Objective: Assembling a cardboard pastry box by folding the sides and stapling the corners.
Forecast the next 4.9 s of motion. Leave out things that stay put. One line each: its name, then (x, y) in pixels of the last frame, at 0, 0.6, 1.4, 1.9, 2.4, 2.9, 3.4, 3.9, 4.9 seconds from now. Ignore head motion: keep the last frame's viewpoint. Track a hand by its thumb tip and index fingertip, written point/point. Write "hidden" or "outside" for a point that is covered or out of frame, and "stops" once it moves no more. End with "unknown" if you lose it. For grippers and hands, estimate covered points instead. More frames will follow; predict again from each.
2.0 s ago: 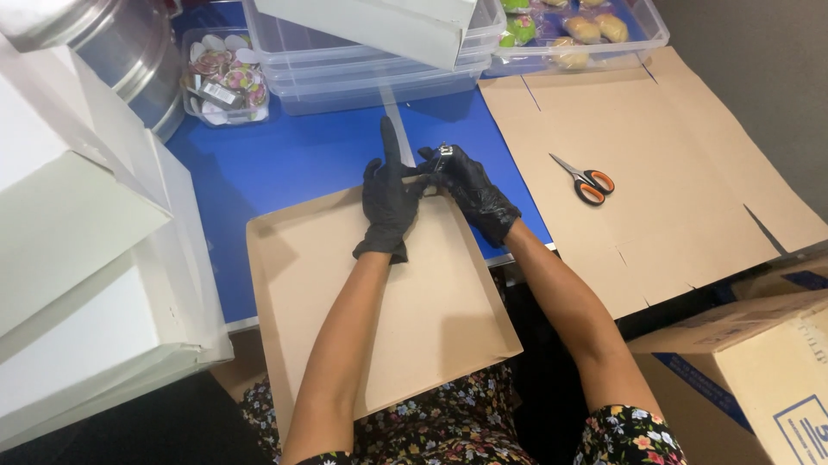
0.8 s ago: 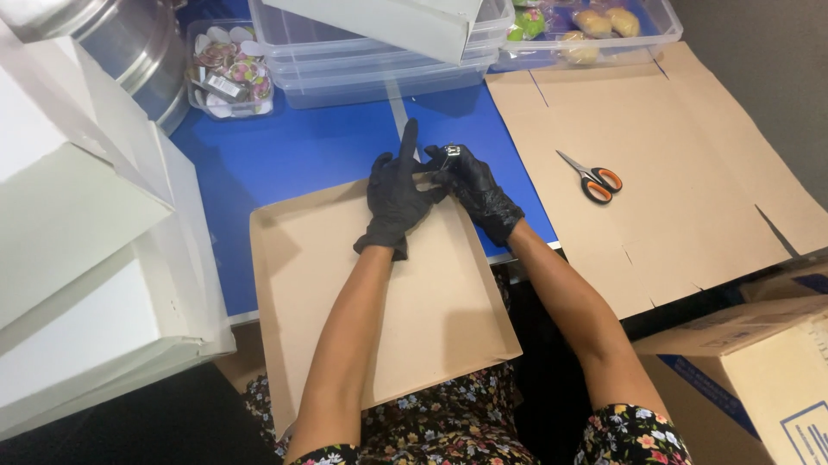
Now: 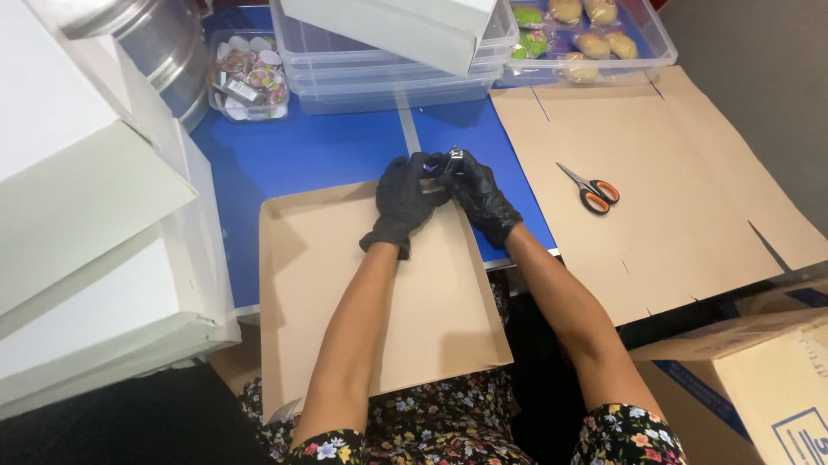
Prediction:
shallow brown cardboard box: (379, 294) (375, 296) (403, 247) (397, 285) (410, 294) (397, 299) (435, 278) (436, 281) (452, 247)
small metal stapler with red trim: (452, 165) (498, 148) (519, 149) (476, 159) (474, 166) (499, 134) (380, 198) (382, 193) (370, 198)
left hand: (450, 196)/(435, 165) (437, 188)/(430, 144) (315, 177)/(326, 157) (392, 160)/(404, 142) (425, 165)/(439, 165) (370, 168)/(377, 159) (348, 169)/(346, 169) (350, 175)/(348, 169) (345, 175)/(341, 168)
right hand: (437, 173)/(437, 172) (489, 146)/(501, 128) (508, 143)/(523, 132) (474, 157)/(474, 139) (465, 165)/(472, 141) (492, 132)/(497, 108) (361, 205)/(359, 182) (358, 187)/(366, 178) (327, 208)/(343, 176)

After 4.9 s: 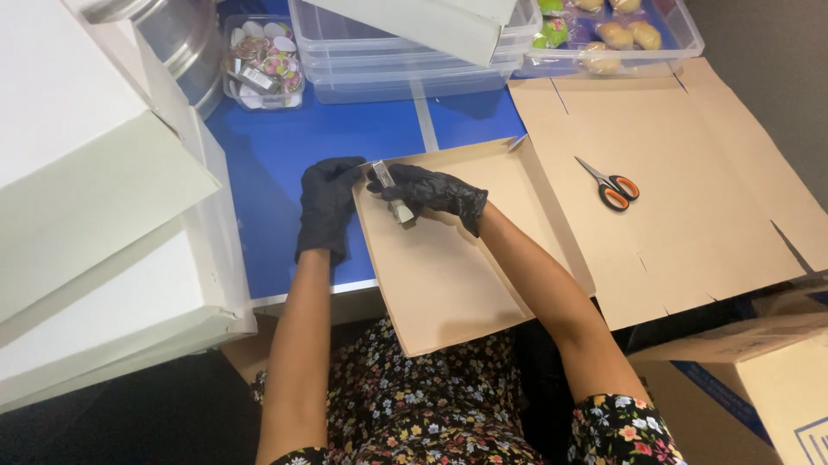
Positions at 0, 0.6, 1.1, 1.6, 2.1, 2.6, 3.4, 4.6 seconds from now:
shallow brown cardboard box: (471, 243) (473, 240) (475, 240) (477, 239) (476, 241) (476, 243) (475, 247) (447, 252)
small metal stapler with red trim: (391, 191) (382, 194) (409, 146) (383, 147) (373, 154) (373, 158) (368, 161) (506, 128)
left hand: (363, 168)/(360, 160) (353, 162)/(351, 161) (354, 165)/(337, 142) (355, 167)/(348, 152) (356, 167)/(347, 155) (373, 189)/(361, 147) (376, 190)/(360, 159) (428, 144)/(423, 130)
right hand: (349, 201)/(362, 168) (352, 207)/(363, 177) (388, 147)/(396, 118) (363, 160)/(373, 150) (351, 170)/(354, 160) (356, 177)/(354, 169) (362, 175)/(362, 171) (500, 122)/(512, 104)

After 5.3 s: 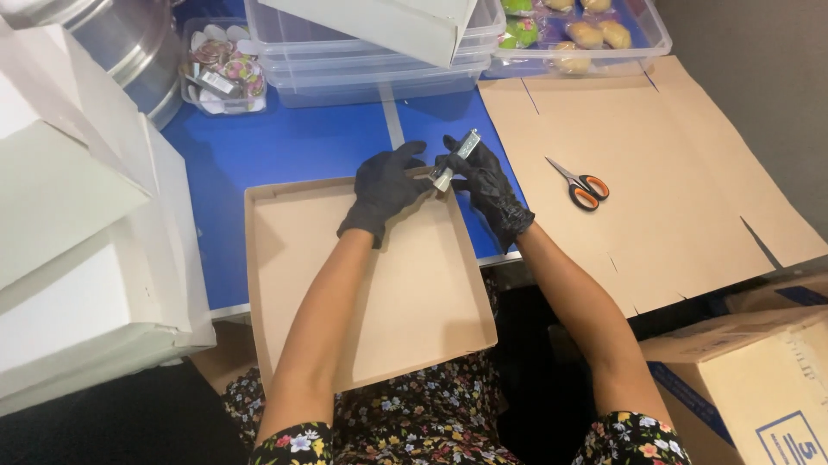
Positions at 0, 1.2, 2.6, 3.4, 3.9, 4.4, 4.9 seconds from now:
shallow brown cardboard box: (369, 279) (360, 280) (362, 291) (362, 289) (355, 286) (356, 291) (357, 294)
small metal stapler with red trim: (457, 159) (465, 147) (432, 191) (425, 188) (471, 150) (438, 151) (427, 159)
left hand: (430, 182)/(426, 145) (409, 171)/(416, 138) (414, 175)/(412, 131) (416, 173)/(418, 133) (403, 176)/(401, 129) (406, 175)/(393, 116) (402, 171)/(384, 102)
right hand: (439, 153)/(448, 136) (460, 138)/(460, 124) (415, 190)/(423, 164) (430, 158)/(427, 143) (468, 146)/(472, 121) (427, 162)/(428, 141) (417, 167)/(417, 157)

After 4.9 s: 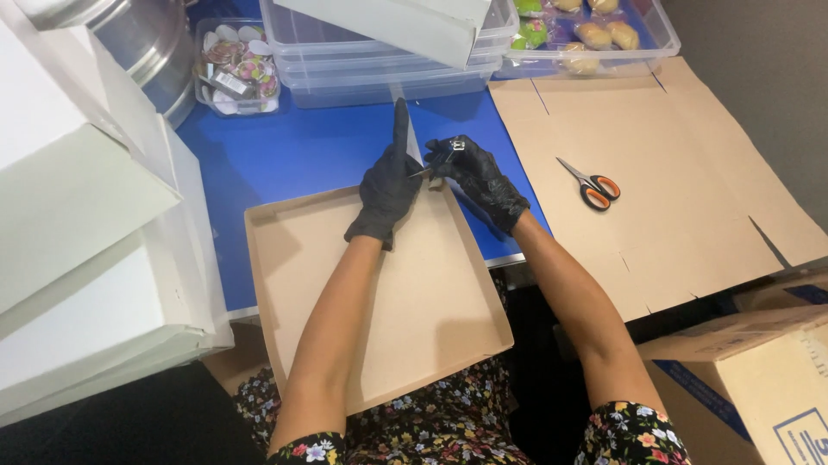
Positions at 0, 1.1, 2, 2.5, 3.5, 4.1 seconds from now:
shallow brown cardboard box: (375, 292) (373, 295) (374, 296) (373, 287) (387, 283) (385, 234)
small metal stapler with red trim: (448, 158) (448, 158) (450, 161) (485, 129) (478, 156) hidden
left hand: (419, 170)/(404, 102) (439, 191)/(430, 119) (427, 197)/(438, 135) (423, 173)/(429, 137) (322, 227)/(297, 185) (202, 228)/(228, 199)
right hand: (437, 166)/(436, 156) (432, 167)/(433, 162) (436, 166)/(437, 167) (470, 143)/(478, 125) (438, 198)/(442, 160) (490, 201)/(477, 151)

